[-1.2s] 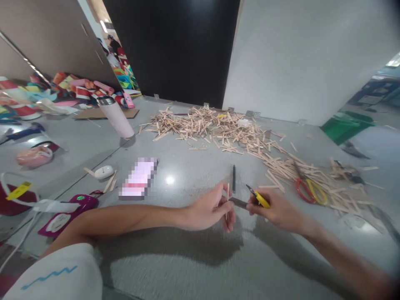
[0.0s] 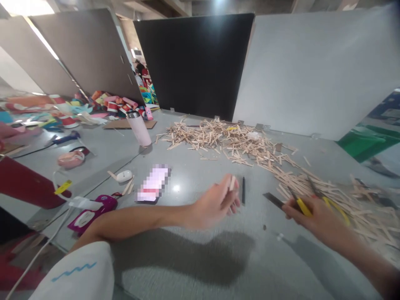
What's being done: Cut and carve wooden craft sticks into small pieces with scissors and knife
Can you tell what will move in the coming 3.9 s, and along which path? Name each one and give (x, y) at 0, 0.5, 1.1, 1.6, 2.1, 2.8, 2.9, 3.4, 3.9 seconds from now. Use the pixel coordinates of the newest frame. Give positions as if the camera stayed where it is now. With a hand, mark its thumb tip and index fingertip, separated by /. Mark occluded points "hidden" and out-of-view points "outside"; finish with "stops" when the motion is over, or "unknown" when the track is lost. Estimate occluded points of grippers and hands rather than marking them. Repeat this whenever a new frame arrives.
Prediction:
yellow and black utility knife: (302, 205) (266, 213) (255, 211) (254, 214) (241, 215) (233, 193) (225, 191) (217, 193) (217, 193)
metal knife blade: (275, 201) (246, 199) (232, 185) (234, 188) (236, 190) (223, 173) (221, 171) (235, 188) (237, 198)
wooden craft stick: (232, 184) (244, 203) (242, 222) stops
left hand: (236, 192)/(232, 194) (249, 210)/(242, 201) (238, 186)/(236, 187) (246, 198)/(246, 194) (240, 191)/(237, 195) (229, 173)/(227, 177) (227, 172)/(225, 176) (238, 185)/(234, 189) (243, 195)/(238, 198)
right hand: (276, 206)/(287, 216) (249, 199)/(253, 205) (249, 198)/(251, 198) (249, 202)/(242, 195) (242, 207)/(235, 203) (241, 206)/(241, 200) (242, 203)/(245, 201) (254, 204)/(250, 200) (246, 220)/(246, 211)

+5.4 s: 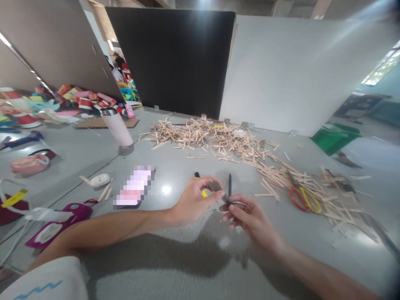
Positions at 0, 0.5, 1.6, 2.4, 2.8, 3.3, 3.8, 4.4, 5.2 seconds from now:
yellow and black utility knife: (202, 189) (202, 189) (202, 189) (202, 189) (202, 189) (202, 189) (201, 192) (204, 203) (208, 203)
metal knife blade: (221, 194) (220, 194) (219, 201) (217, 196) (218, 199) (219, 200) (229, 196) (236, 187) (237, 189)
left hand: (224, 192)/(222, 191) (226, 193)/(223, 194) (227, 205)/(224, 209) (225, 199)/(218, 204) (226, 204)/(217, 207) (225, 207)/(217, 208) (202, 186)/(212, 187) (198, 210)/(199, 200) (222, 210)/(217, 200)
right hand: (229, 207)/(227, 203) (229, 205)/(229, 206) (225, 208)/(228, 211) (231, 207)/(227, 203) (231, 206)/(228, 208) (226, 209)/(231, 215) (237, 194)/(241, 204) (243, 183)/(248, 194) (245, 186)/(249, 195)

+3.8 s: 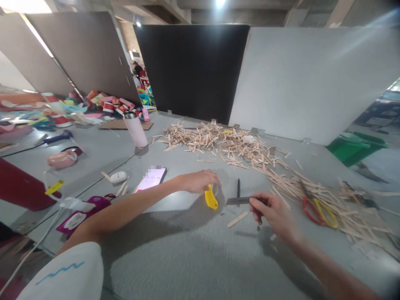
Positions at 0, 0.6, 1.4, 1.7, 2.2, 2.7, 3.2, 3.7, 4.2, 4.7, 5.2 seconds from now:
yellow and black utility knife: (210, 195) (213, 205) (217, 206) (217, 206) (223, 201) (224, 203) (224, 205) (225, 203) (226, 204) (230, 206) (228, 215)
metal knife blade: (238, 201) (246, 192) (247, 194) (248, 195) (249, 199) (251, 201) (250, 205) (252, 205) (255, 207) (255, 210) (244, 219)
left hand: (211, 189)/(221, 191) (206, 212)/(208, 202) (231, 214)/(226, 204) (232, 215)/(227, 206) (232, 209)/(228, 205) (232, 209)/(229, 208) (234, 212)/(229, 212) (238, 207)/(228, 213) (238, 209)/(228, 213) (239, 211)/(230, 215) (239, 221)/(230, 226)
right hand: (247, 199)/(250, 209) (253, 189)/(258, 200) (255, 191)/(259, 201) (256, 192)/(261, 201) (257, 198)/(264, 206) (261, 201)/(266, 207) (262, 205)/(267, 211) (265, 207)/(269, 213) (269, 207)/(272, 214) (269, 213)/(275, 222) (248, 221)/(255, 229)

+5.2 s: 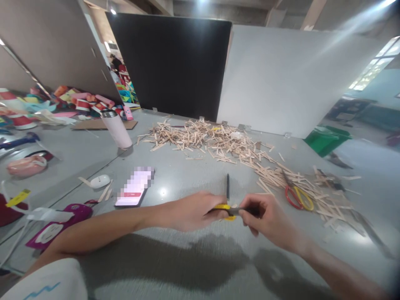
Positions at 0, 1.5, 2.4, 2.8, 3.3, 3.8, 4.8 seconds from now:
metal knife blade: (233, 212) (230, 207) (232, 203) (232, 202) (230, 202) (231, 207) (233, 216)
left hand: (228, 214)/(220, 219) (228, 205)/(224, 215) (228, 203)/(218, 214) (226, 201)/(220, 212) (226, 203)/(218, 214) (227, 207)/(214, 216) (227, 215)/(217, 224)
right hand: (236, 213)/(243, 219) (240, 194)/(244, 202) (242, 197)/(244, 204) (243, 197)/(243, 203) (240, 198)/(241, 205) (239, 204)/(238, 208) (240, 211)/(244, 225)

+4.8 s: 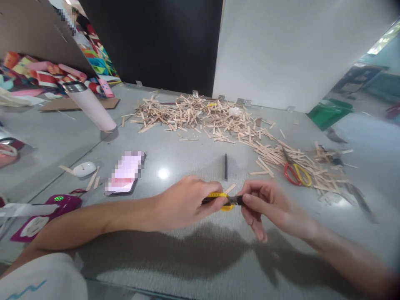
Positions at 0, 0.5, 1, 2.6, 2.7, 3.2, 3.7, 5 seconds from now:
yellow and black utility knife: (215, 199) (216, 197) (219, 199) (211, 196) (211, 197) (222, 177) (224, 180) (270, 145)
left hand: (225, 198)/(214, 208) (226, 197)/(216, 207) (228, 199)/(221, 209) (227, 185)/(230, 177) (228, 186)/(231, 179) (210, 178)/(210, 188) (216, 182)/(217, 191) (225, 174)/(204, 191)
right hand: (239, 196)/(243, 209) (240, 192)/(242, 208) (231, 195)/(240, 200) (230, 187)/(228, 200) (228, 189)/(226, 201) (234, 173)/(235, 182) (230, 176)/(245, 185) (298, 135)/(294, 158)

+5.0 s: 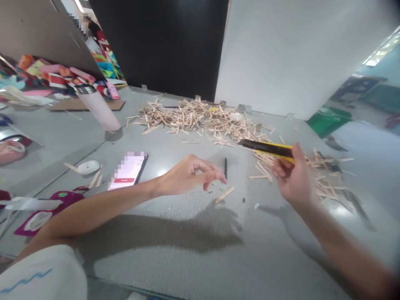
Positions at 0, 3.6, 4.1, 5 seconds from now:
yellow and black utility knife: (269, 149) (254, 176) (254, 174) (255, 172)
wooden craft stick: (225, 195) (225, 195) (225, 195) (219, 209)
right hand: (295, 140)/(292, 163) (236, 174)/(241, 181) stops

